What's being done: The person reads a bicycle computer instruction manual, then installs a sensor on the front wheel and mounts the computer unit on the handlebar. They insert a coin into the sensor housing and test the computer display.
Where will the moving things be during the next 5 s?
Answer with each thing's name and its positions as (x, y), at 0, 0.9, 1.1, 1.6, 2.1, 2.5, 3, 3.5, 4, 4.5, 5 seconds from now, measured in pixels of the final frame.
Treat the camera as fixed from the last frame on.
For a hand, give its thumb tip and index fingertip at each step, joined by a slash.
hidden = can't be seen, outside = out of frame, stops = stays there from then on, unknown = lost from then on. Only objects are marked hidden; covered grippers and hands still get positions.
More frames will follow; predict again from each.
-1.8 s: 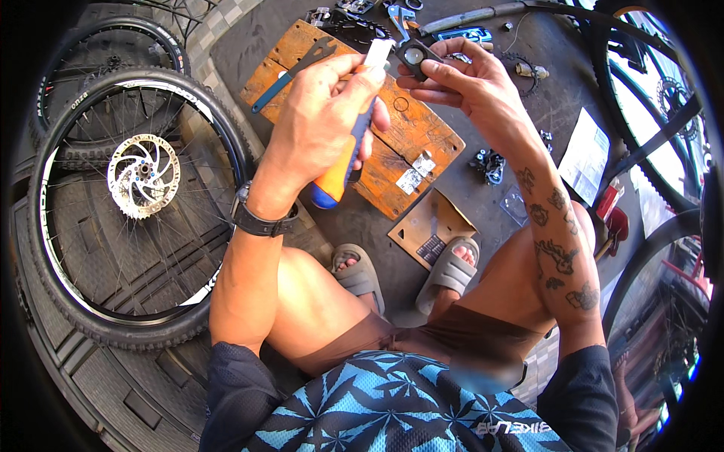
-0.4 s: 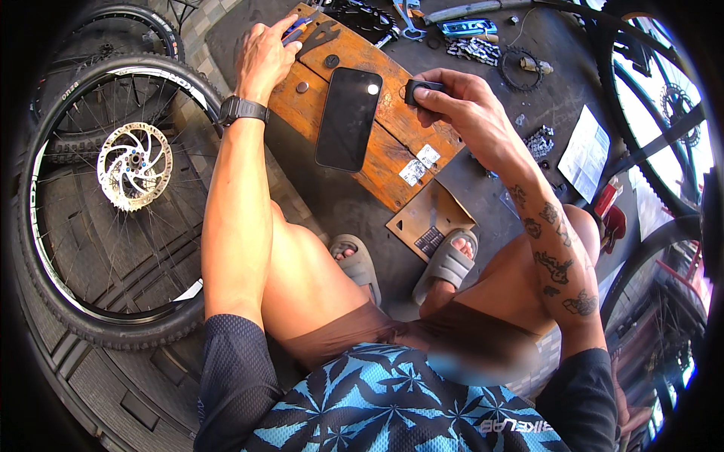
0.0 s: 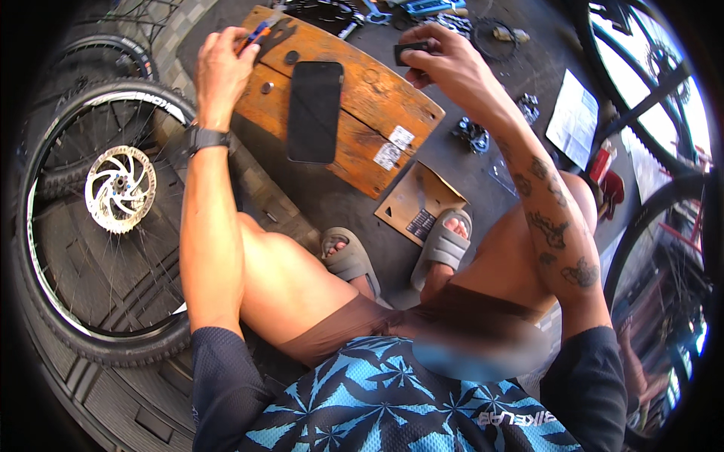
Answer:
orange and blue utility knife: (251, 38) (236, 52) stops
small black sensor housing: (412, 53) (385, 62) (369, 71) (364, 69) (354, 51) (347, 52) (329, 37) (357, 41) (361, 41) (364, 38) (369, 40)
silver coin cell battery: (267, 87) (298, 70) (351, 61) (350, 56) (348, 52) (341, 52) (322, 41) (351, 44) (358, 42) (362, 42) (370, 65)
thin black O-ring: (370, 76) (370, 76) (370, 76) (370, 76) (370, 76) (370, 76) (377, 75) (370, 32) (359, 36) hidden hidden
left hand: (257, 47)/(247, 32) (300, 63)/(297, 65) (352, 64)/(347, 60) (355, 65)/(346, 53) (346, 52)/(345, 52) (341, 50)/(347, 47) (322, 41)/(327, 39) (344, 48)/(351, 47) (347, 47)/(359, 44) (349, 43)/(359, 37) (357, 43)/(363, 37)
right hand: (403, 54)/(403, 43) (383, 64)/(375, 59) (368, 69)/(359, 64) (371, 63)/(359, 52) (365, 51)/(355, 33) (359, 49)/(350, 31) (379, 70)/(387, 63) (380, 35)/(382, 26) (370, 35)/(365, 17) (372, 39)/(370, 18) (371, 39)/(372, 24)

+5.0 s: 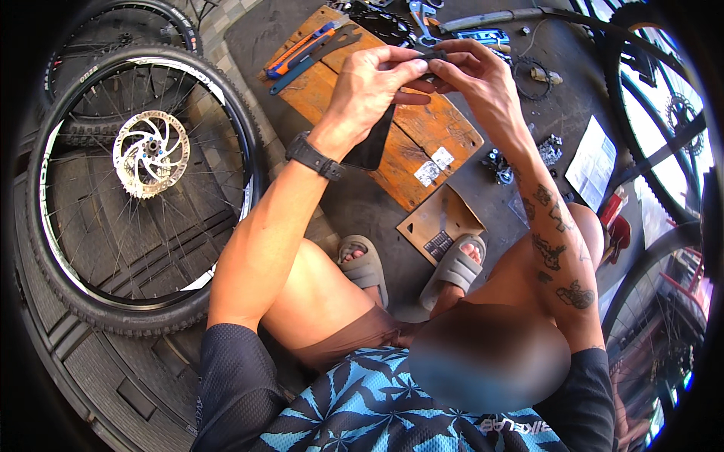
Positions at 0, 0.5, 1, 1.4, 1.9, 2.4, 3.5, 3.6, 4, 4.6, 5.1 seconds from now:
small black sensor housing: (431, 63) (428, 104) (425, 89) (426, 70) (424, 68) (431, 65) (440, 62) (442, 62) (448, 66) (450, 49) (443, 52)
silver coin cell battery: (426, 86) (426, 105) (422, 89) (422, 69) hidden hidden hidden hidden hidden hidden hidden
round black battery cap: (353, 62) (353, 62) (379, 58) (405, 55) (413, 48) (427, 62) (437, 58) (439, 59) (445, 62) hidden hidden
flat cone wrench with blue handle: (312, 60) (312, 60) (312, 60) (312, 60) (312, 60) (312, 60) (330, 44) (332, 43) (328, 64) (428, 62) (419, 60)
left hand: (422, 63)/(425, 58) (314, 52)/(307, 33) (357, 58)/(354, 49) (405, 57)/(401, 51) (418, 60)/(409, 56) (409, 46)/(409, 56) (325, 56)/(318, 43) (325, 54)/(318, 48) (330, 65)/(319, 51) (419, 75)/(420, 63) (415, 76)/(412, 63)
right hand: (434, 63)/(434, 48) (432, 100)/(432, 91) (440, 83)/(432, 78) (443, 69)/(438, 61) (435, 70)/(434, 63) (437, 66)/(434, 60) (442, 61)/(442, 58) (442, 63)/(439, 60) (444, 66)/(441, 60) (445, 48)/(448, 40) (438, 58)/(442, 42)

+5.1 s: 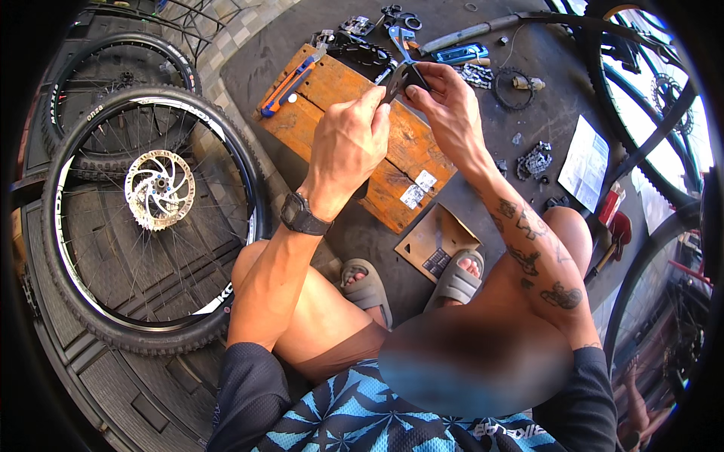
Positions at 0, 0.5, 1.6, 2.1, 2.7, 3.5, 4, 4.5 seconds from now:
small black sensor housing: (415, 79) (417, 81) (417, 82) (382, 138) (466, 411) hidden hidden hidden
flat cone wrench with blue handle: (387, 94) (394, 95) (324, 99) (325, 112) stops
left hand: (388, 107)/(385, 95) (390, 109)/(389, 96) (330, 100)/(323, 88) (386, 138)/(391, 139) (478, 410)/(479, 393) unknown
right hand: (411, 85)/(415, 68) (414, 91)/(418, 71) (420, 89)/(421, 73) (410, 154)/(417, 148) outside unknown

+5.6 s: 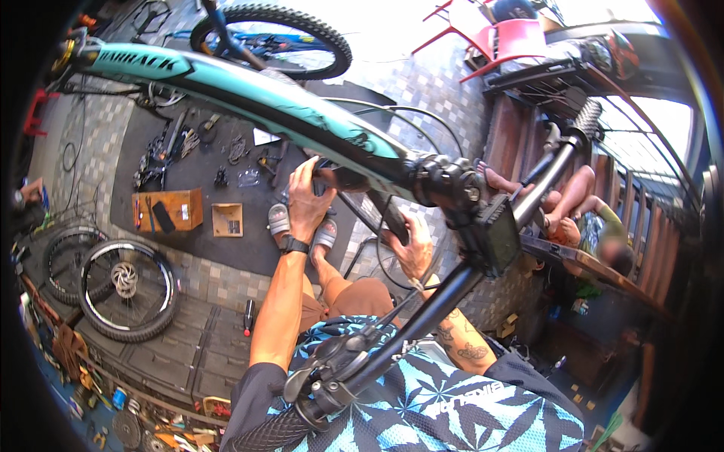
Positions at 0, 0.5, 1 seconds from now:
teal and black bicycle: (283, 113) (284, 106) (270, 107)
right hand: (387, 234)/(399, 213) (388, 237)/(401, 221) (402, 273)/(412, 259)

